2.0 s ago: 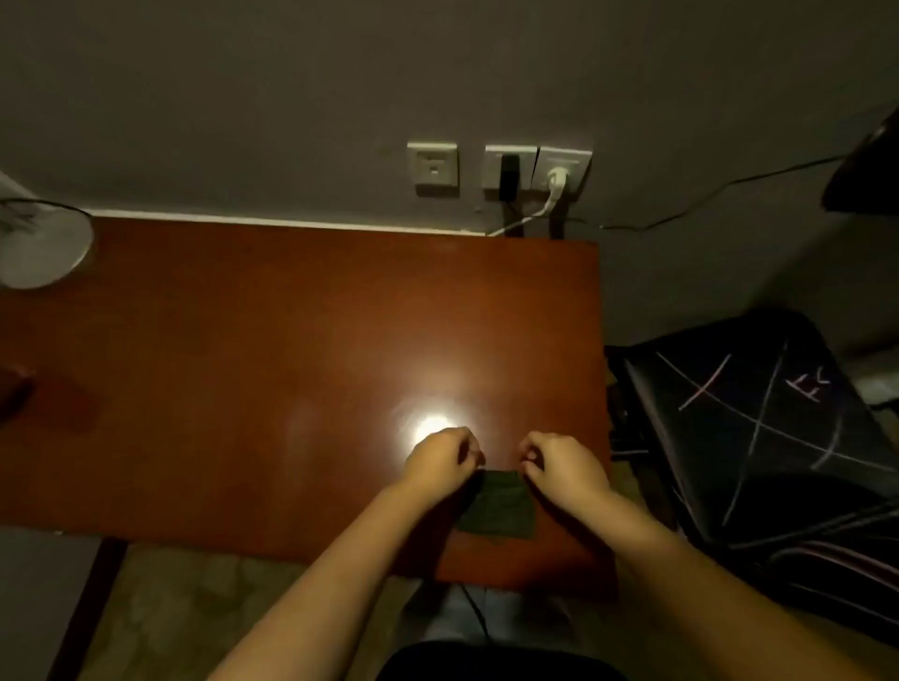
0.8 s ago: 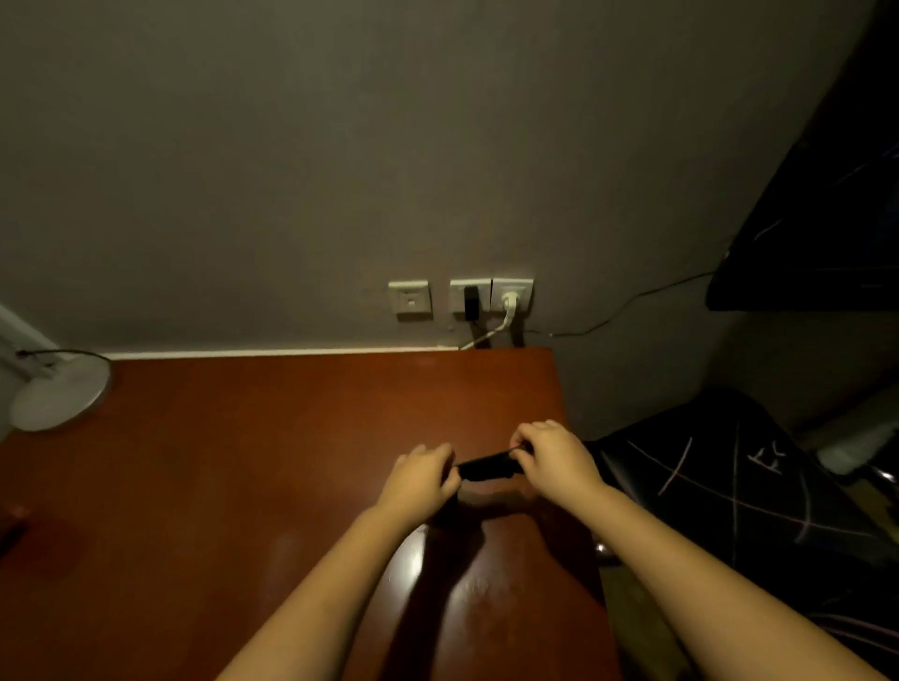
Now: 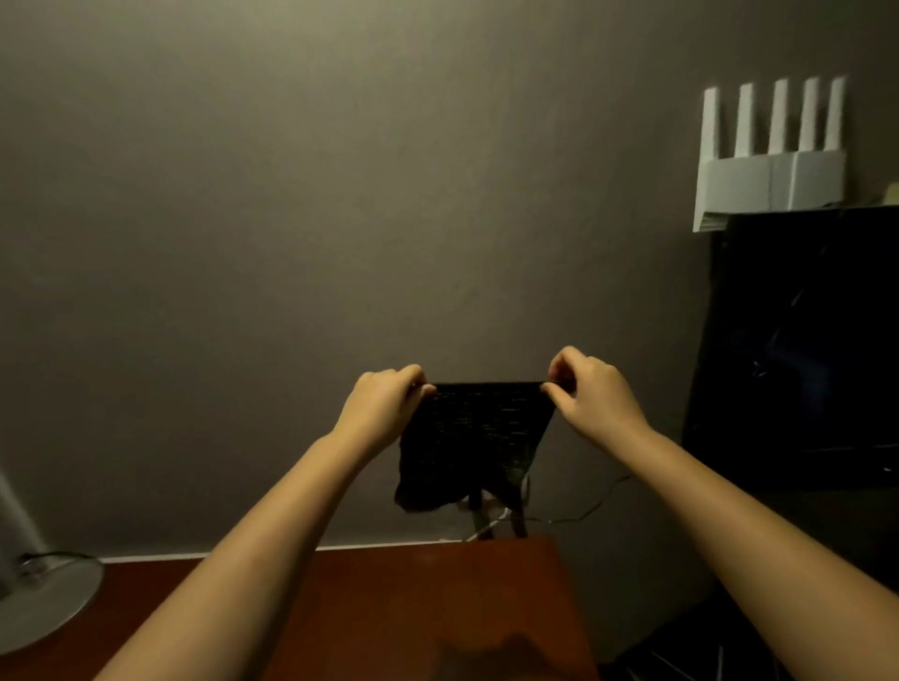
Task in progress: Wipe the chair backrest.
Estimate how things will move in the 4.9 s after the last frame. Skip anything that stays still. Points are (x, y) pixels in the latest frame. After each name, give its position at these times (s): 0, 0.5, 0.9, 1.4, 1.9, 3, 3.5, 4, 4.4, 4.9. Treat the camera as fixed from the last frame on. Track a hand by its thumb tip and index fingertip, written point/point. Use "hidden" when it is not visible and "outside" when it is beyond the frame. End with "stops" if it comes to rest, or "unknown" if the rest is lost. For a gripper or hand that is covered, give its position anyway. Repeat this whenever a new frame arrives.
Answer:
dark green cloth: (472, 438) (451, 438) (515, 484) outside outside outside outside outside outside outside
black swivel chair with stitched lines: (716, 653) (716, 653) (716, 653) (716, 653) (716, 653) (716, 653) (716, 653) (716, 653) outside outside
left hand: (431, 381)/(416, 387) (414, 356)/(402, 361) (468, 381)/(456, 382) (897, 595)/(846, 574) outside outside outside outside outside outside
right hand: (544, 385)/(552, 379) (538, 375)/(536, 370) (623, 405)/(611, 395) outside outside outside outside outside outside outside

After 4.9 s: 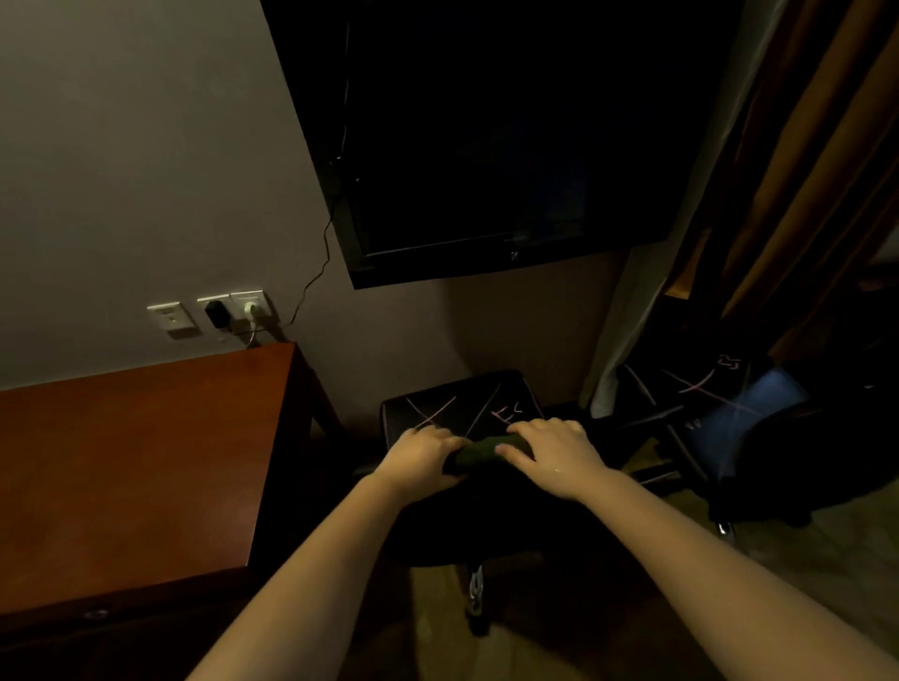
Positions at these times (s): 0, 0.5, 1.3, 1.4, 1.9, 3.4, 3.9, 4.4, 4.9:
dark green cloth: (486, 454) (416, 459) outside outside outside outside outside outside outside
black swivel chair with stitched lines: (485, 491) (474, 490) (502, 544) (507, 574) (523, 666) (510, 661) (518, 664) (520, 661) (521, 653)
left hand: (464, 473)/(474, 437) (384, 469)/(379, 444) outside outside outside outside outside outside outside
right hand: (496, 445)/(506, 427) (442, 483)/(449, 453) outside outside outside outside outside outside outside

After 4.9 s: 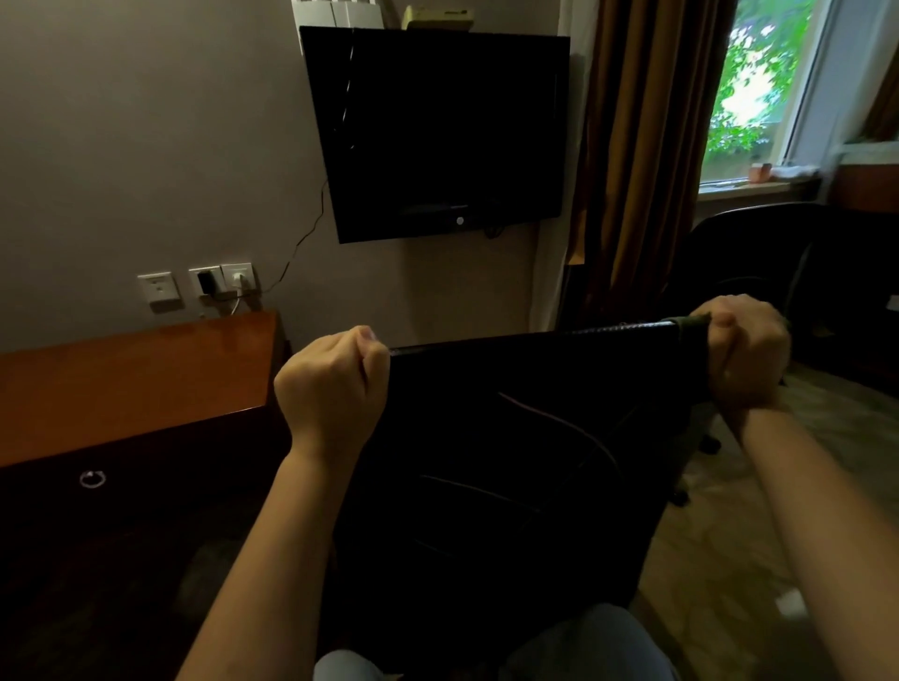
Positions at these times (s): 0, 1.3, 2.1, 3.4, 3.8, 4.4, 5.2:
dark green cloth: (702, 351) (451, 368) (672, 347) (499, 361) (693, 348) (622, 388) (649, 410)
black swivel chair with stitched lines: (513, 484) (475, 508) (491, 495) (478, 497) (487, 484) (455, 498) (445, 503)
left hand: (353, 325)/(368, 370) (292, 334)/(357, 364) (346, 337)/(390, 358) (363, 315)/(387, 324) (383, 314)/(390, 358) (408, 312)/(404, 349) (440, 311)/(434, 351)
right hand: (730, 298)/(701, 316) (392, 363)/(391, 334) (698, 293)/(673, 318) (454, 312)/(474, 333) (713, 301)/(690, 318) (620, 321)/(599, 336) (648, 347)/(646, 356)

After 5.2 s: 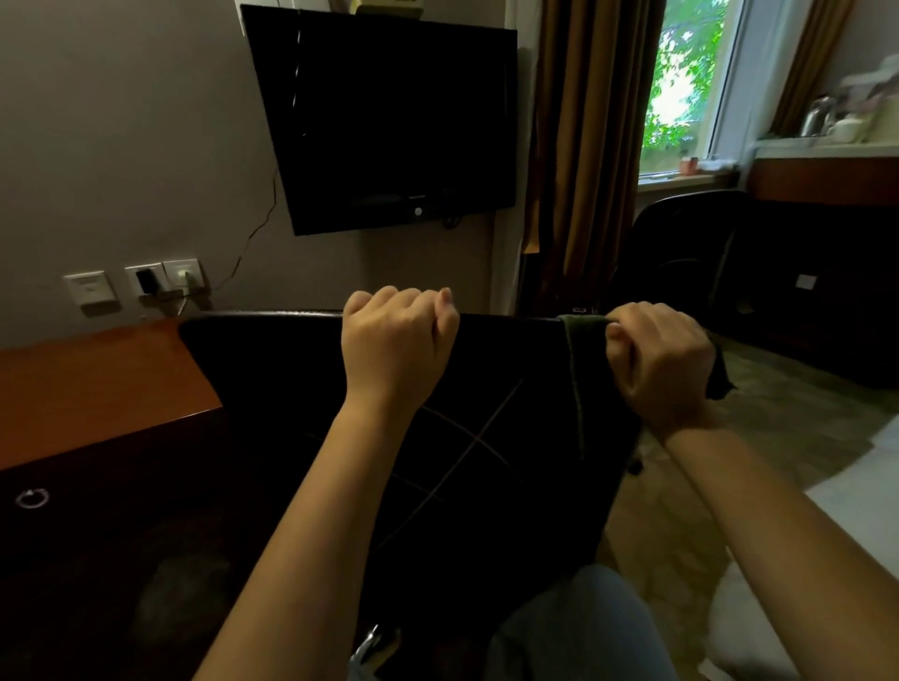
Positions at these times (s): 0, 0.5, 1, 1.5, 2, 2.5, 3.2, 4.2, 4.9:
dark green cloth: (625, 368) (703, 365) (624, 360) (556, 399) (553, 442) (595, 365) (566, 371) (535, 431) (535, 356)
right hand: (624, 309)/(618, 320) (735, 326)/(730, 365) (596, 346)/(607, 342) (531, 420)/(514, 385) (532, 453)/(509, 431) (579, 354)/(569, 338) (547, 361)/(545, 352) (520, 437)/(493, 412) (528, 353)/(533, 317)

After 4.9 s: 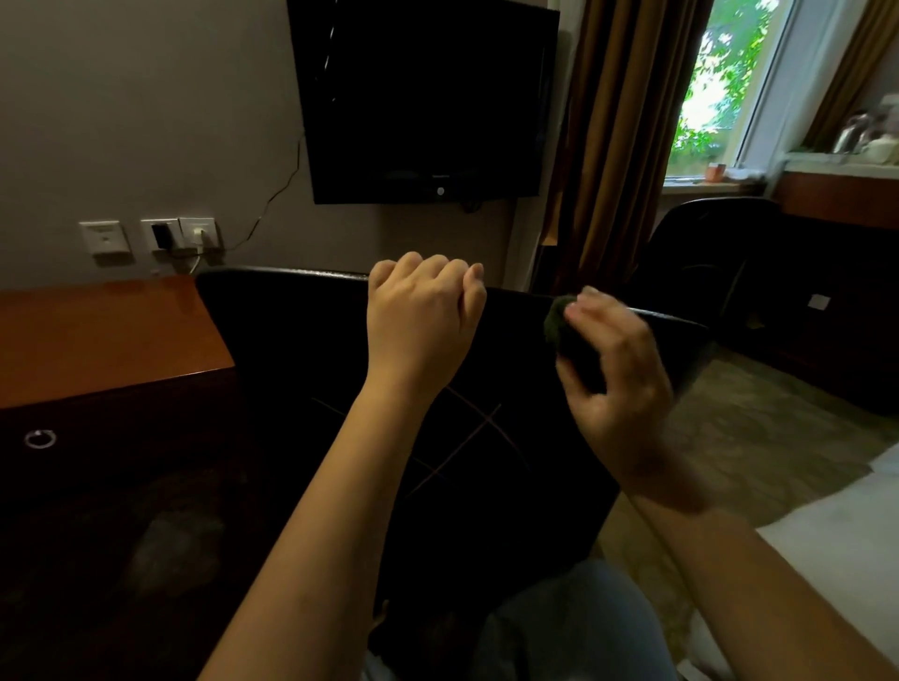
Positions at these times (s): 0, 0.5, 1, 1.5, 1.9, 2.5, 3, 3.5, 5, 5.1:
dark green cloth: (576, 337) (612, 387) (513, 396) (605, 340) (574, 373) (441, 373) (690, 348) (436, 406) (672, 369) (630, 381)
black swivel chair with stitched lines: (452, 442) (464, 436) (467, 444) (491, 436) (500, 436) (489, 440) (484, 438) stops
left hand: (463, 261)/(453, 298) (414, 236)/(410, 255) (359, 246)/(352, 287) (441, 261)/(419, 291) (395, 250)/(373, 307) (394, 256)/(378, 312) (398, 256)/(386, 314) (383, 263)/(369, 318) stops
right hand: (568, 334)/(579, 296) (597, 388)/(582, 360) (515, 397)/(488, 378) (607, 338)/(609, 313) (565, 367)/(559, 351) (432, 373)/(422, 364) (679, 350)/(699, 334) (429, 395)/(414, 397) (673, 387)/(656, 357) (628, 387)/(609, 364)

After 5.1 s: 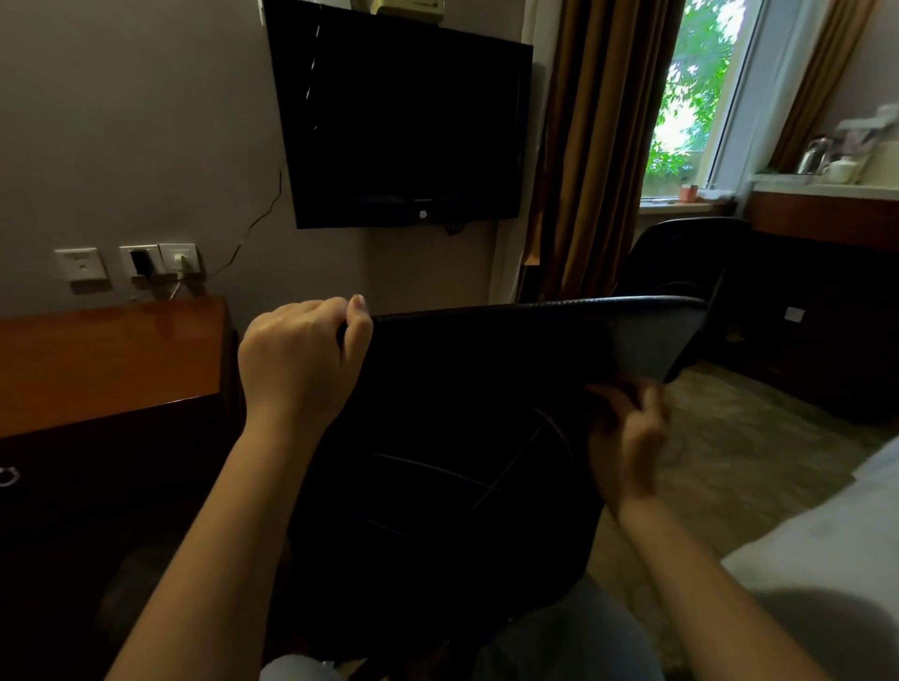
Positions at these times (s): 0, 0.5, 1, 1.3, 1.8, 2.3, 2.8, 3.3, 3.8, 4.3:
dark green cloth: (607, 400) (489, 433) (647, 364) (461, 426) (567, 297) (483, 417) (492, 334) (455, 398) (441, 377) (438, 357)
black swivel chair with stitched lines: (457, 470) (462, 470) (457, 467) (461, 472) (459, 465) (467, 466) (480, 472) (479, 474) (483, 471) (487, 476)
left hand: (346, 289)/(340, 338) (350, 293)/(344, 335) (346, 289)/(343, 336) (348, 291)/(343, 333) (351, 290)/(347, 340) (374, 290)/(354, 330) (322, 293)/(315, 352) (326, 298)/(344, 338) (346, 300)/(362, 345) (346, 298)/(362, 342)
right hand: (605, 406)/(586, 384) (484, 444)/(463, 433) (633, 370)/(650, 350) (463, 424)/(442, 409) (574, 307)/(583, 269) (488, 422)/(462, 408) (506, 341)/(481, 333) (474, 385)/(445, 372) (459, 375)/(437, 355) (470, 350)/(442, 326)

